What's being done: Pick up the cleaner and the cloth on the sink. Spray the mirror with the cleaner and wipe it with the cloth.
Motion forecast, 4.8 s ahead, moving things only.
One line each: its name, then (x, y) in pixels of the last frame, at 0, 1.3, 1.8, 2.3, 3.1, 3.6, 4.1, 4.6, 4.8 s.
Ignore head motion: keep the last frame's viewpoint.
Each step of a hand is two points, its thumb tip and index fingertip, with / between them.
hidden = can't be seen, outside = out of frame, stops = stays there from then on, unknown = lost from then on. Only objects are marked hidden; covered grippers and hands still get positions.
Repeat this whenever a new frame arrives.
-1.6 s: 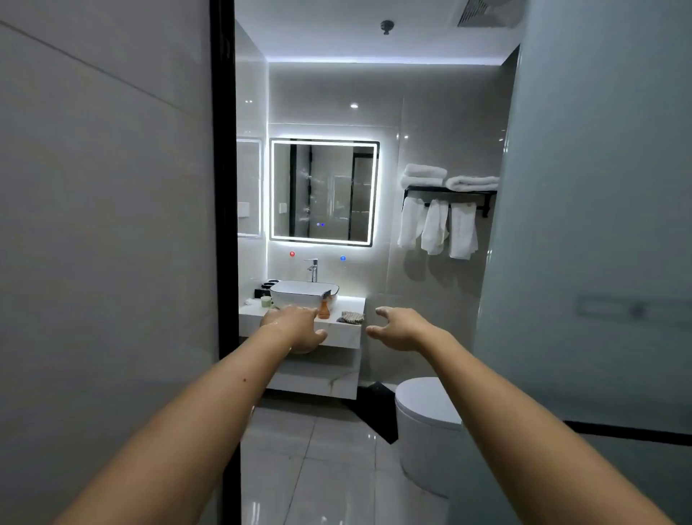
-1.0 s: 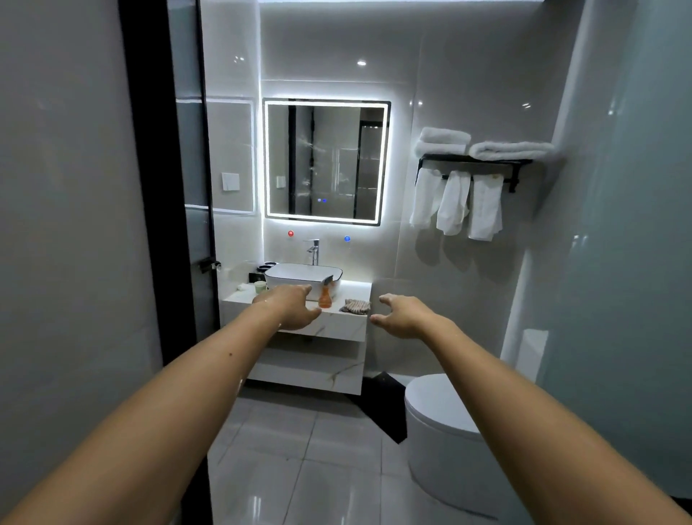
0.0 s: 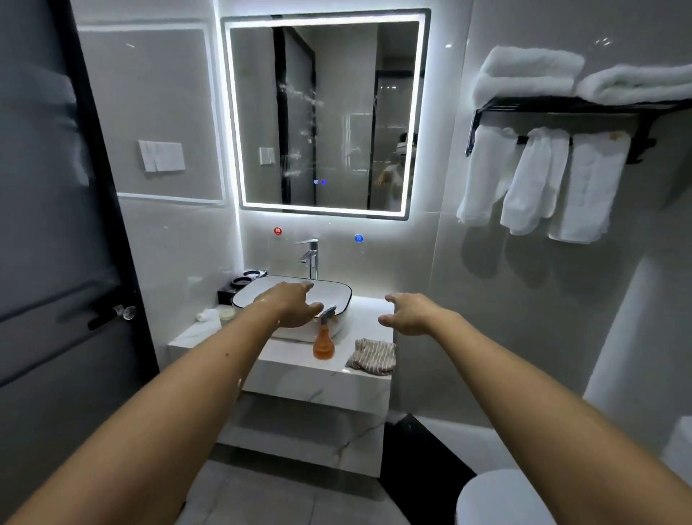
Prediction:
orange spray bottle with gray trigger: (323, 338) (323, 338) (327, 335) (333, 339) (341, 347) (349, 344) (351, 325) (351, 281) (345, 270)
brown striped cloth: (372, 356) (372, 356) (372, 356) (372, 356) (371, 359) (373, 365) (371, 326) (369, 271) (364, 261)
left hand: (321, 303)/(310, 279) (328, 314)/(330, 307) (329, 323)/(336, 309) (335, 337)/(341, 304) (351, 322)/(352, 320) (360, 319)/(360, 315) (362, 304)/(362, 297) (361, 262)/(358, 255) (355, 249)/(351, 244)
right hand: (379, 314)/(386, 291) (351, 327)/(356, 325) (354, 342)/(362, 337) (361, 347)/(366, 339) (371, 338)/(377, 333) (374, 340)/(381, 347) (367, 309)/(372, 313) (365, 256)/(369, 258) (359, 244)/(364, 247)

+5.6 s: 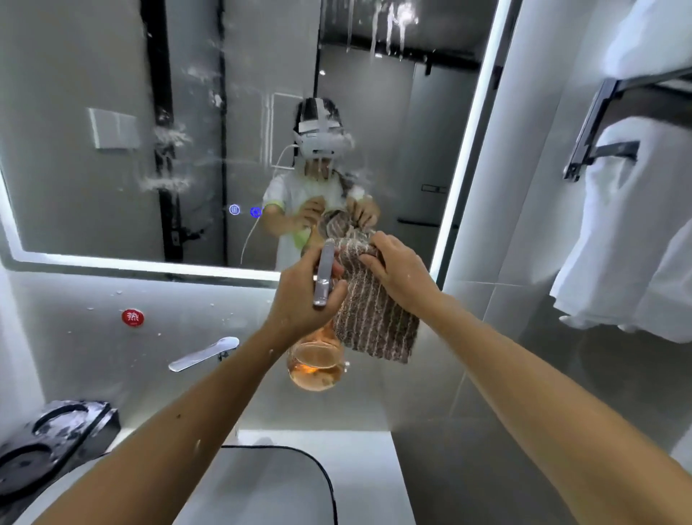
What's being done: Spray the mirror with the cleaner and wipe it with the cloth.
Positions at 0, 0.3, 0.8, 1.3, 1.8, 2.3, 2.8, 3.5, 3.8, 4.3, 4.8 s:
orange spray bottle with gray trigger: (319, 333) (332, 274) (351, 224) (355, 213) (320, 222) (329, 221) (325, 219) (321, 219) (266, 231) (266, 220) (324, 244)
brown striped cloth: (374, 300) (385, 241) (403, 184) (402, 165) (394, 161) (394, 163) (395, 163) (385, 158) (314, 164) (340, 130) (388, 198)
left hand: (345, 279)/(339, 264) (358, 224)/(354, 209) (377, 180)/(375, 170) (375, 172)/(375, 163) (342, 170)/(336, 163) (341, 164)/(344, 174) (340, 170)/(343, 177) (344, 167)/(340, 175) (291, 174)/(286, 180) (286, 163)/(281, 172) (345, 198)/(344, 202)
right hand: (361, 254)/(370, 253) (371, 195)/(375, 183) (389, 138)/(400, 129) (391, 127)/(401, 126) (364, 153)/(389, 116) (366, 152)/(387, 118) (367, 153)/(389, 118) (355, 148)/(374, 111) (290, 164)/(294, 127) (311, 123)/(320, 82) (365, 194)/(376, 160)

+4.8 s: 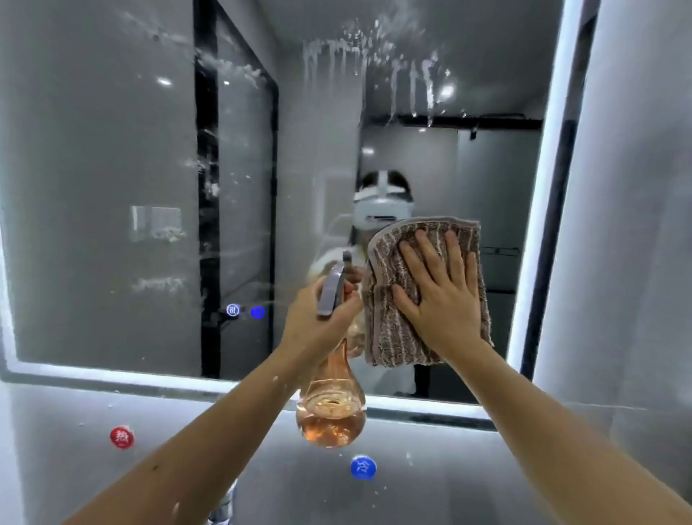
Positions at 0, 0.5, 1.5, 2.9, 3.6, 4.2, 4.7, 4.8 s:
orange spray bottle with gray trigger: (332, 366) (285, 369) (31, 338) (82, 370) (89, 390) (21, 392) outside (24, 394)
brown striped cloth: (426, 292) (385, 287) (149, 259) (242, 269) (240, 268) (143, 298) (107, 293) (140, 293)
left hand: (362, 297)/(359, 304) (312, 301)/(312, 300) (56, 268)/(68, 277) (110, 286)/(118, 305) (118, 319)/(129, 332) (52, 315)/(59, 333) (41, 315)/(41, 318) (70, 317)/(75, 326)
right hand: (395, 285)/(407, 240) (348, 279)/(361, 235) (119, 258)/(126, 216) (211, 263)/(225, 220) (209, 262)/(225, 218) (114, 295)/(123, 254) (82, 290)/(85, 254) (118, 288)/(117, 250)

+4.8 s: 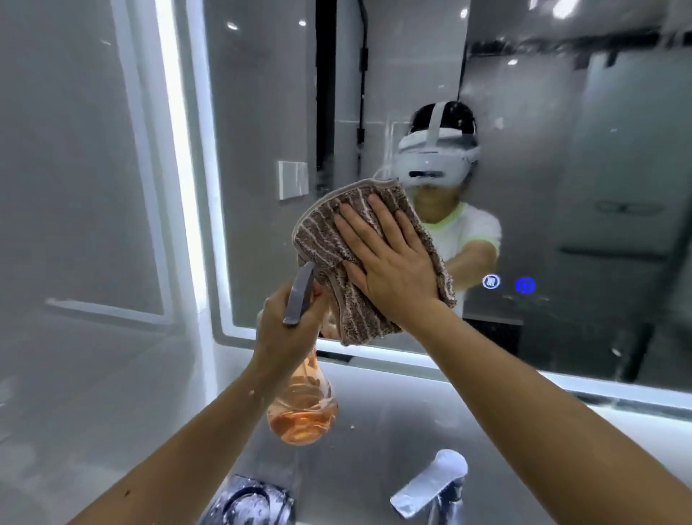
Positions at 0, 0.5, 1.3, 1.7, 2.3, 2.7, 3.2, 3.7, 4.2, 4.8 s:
orange spray bottle with gray trigger: (302, 370) (535, 428) (442, 402) (234, 383) (231, 402) (477, 453) outside (669, 394) (324, 341) (183, 310)
brown striped cloth: (372, 260) outside (555, 320) (332, 297) (314, 305) (568, 341) outside outside (437, 248) (242, 211)
left hand: (332, 287)/(323, 296) (556, 352)/(548, 341) (450, 339)/(453, 345) (263, 313)/(262, 313) (259, 332)/(256, 324) (491, 372)/(491, 370) outside (679, 313)/outside (352, 258)/(351, 265) (187, 226)/(184, 229)
right hand: (348, 253)/(344, 210) (655, 316)/(672, 268) (514, 306)/(522, 266) (307, 296)/(304, 255) (286, 314)/(275, 274) (527, 341)/(525, 297) outside outside (397, 247)/(395, 201) (213, 217)/(200, 174)

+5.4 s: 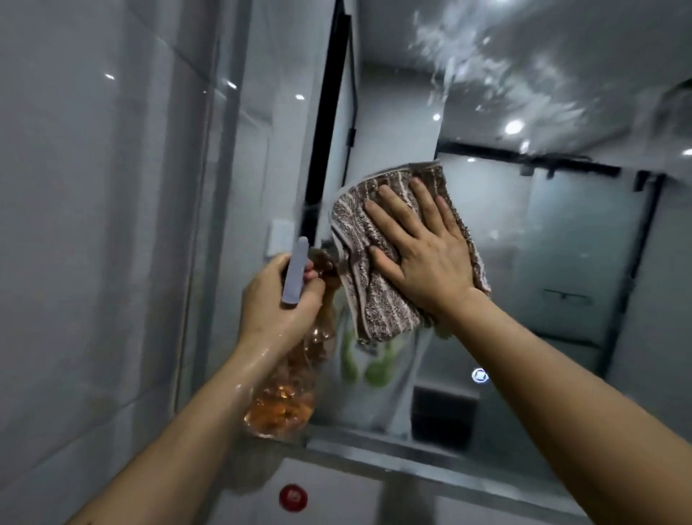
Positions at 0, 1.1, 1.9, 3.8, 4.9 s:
orange spray bottle with gray trigger: (284, 363) (374, 228) (373, 188) (689, 267) (658, 234)
brown striped cloth: (405, 251) (517, 136) (481, 108) outside outside
left hand: (318, 268)/(315, 261) (413, 131)/(424, 135) (417, 94)/(424, 92) outside outside
right hand: (371, 244)/(372, 199) (478, 108)/(500, 44) (453, 82)/(465, 21) outside outside

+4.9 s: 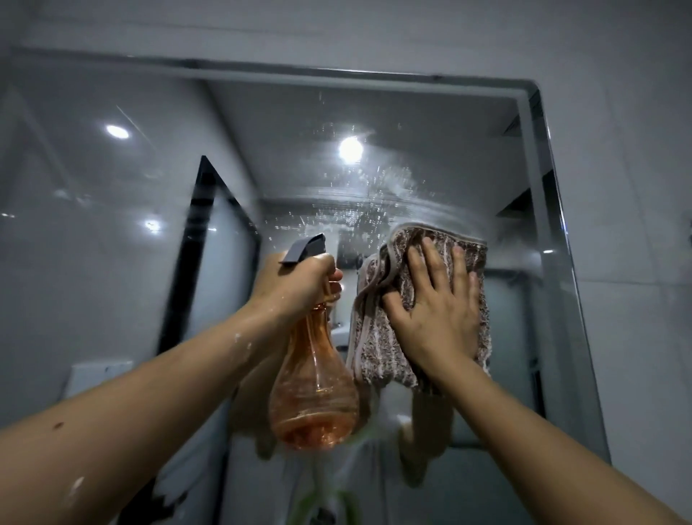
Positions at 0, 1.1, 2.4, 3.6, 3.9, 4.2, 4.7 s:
orange spray bottle with gray trigger: (314, 354) (203, 325) (238, 249) (18, 265) outside outside (322, 301)
brown striped cloth: (421, 307) (313, 245) (313, 187) (154, 203) (102, 204) (198, 206) (469, 250)
left hand: (333, 260)/(345, 267) (228, 231)/(238, 238) (262, 180)/(269, 179) (43, 187)/(49, 188) outside (32, 204)/(44, 211) (342, 215)/(354, 222)
right hand: (388, 288)/(413, 236) (280, 218)/(286, 175) (282, 158)/(286, 124) (91, 185)/(106, 144) (40, 187)/(52, 146) (153, 180)/(161, 144) (450, 222)/(461, 184)

